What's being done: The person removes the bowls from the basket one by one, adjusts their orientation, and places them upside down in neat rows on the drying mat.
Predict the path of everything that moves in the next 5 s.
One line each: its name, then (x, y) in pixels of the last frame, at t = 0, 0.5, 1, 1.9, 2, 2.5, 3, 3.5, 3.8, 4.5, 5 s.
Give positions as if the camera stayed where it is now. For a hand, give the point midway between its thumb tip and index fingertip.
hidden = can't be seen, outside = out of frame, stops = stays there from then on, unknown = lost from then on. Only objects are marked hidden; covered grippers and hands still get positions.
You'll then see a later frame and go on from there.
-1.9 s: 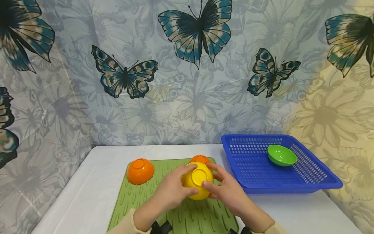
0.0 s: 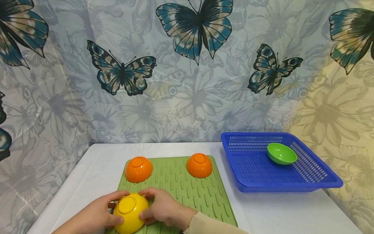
green bowl: (282, 154) (282, 154) (282, 154) (282, 154) (282, 154) (282, 154) (282, 154) (282, 155) (283, 155) (268, 160) (266, 156)
right hand: (142, 208) (143, 208) (150, 205) (272, 120) (288, 124) (295, 136) (290, 140) (290, 141) (289, 140) (279, 155) (278, 159)

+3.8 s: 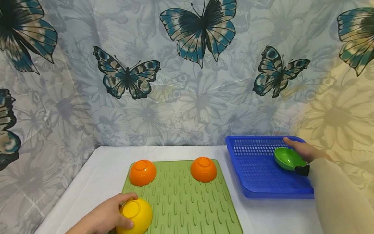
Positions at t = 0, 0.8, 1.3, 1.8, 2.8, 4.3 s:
green bowl: (290, 159) (274, 165) (272, 161) (261, 162) (231, 166) (207, 183)
left hand: (140, 212) (140, 211) (140, 212) (142, 213) (196, 172) (209, 196)
right hand: (296, 143) (286, 159) (285, 163) unknown

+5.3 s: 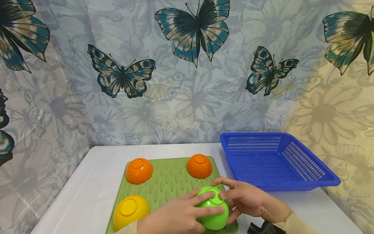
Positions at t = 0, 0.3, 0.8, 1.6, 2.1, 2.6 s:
green bowl: (212, 208) (211, 199) (210, 197) (210, 204) stops
left hand: (212, 233) (220, 204) (213, 188) (213, 194) (212, 200) (210, 203)
right hand: (221, 192) (221, 186) (218, 188) (218, 197) (219, 199) (221, 201)

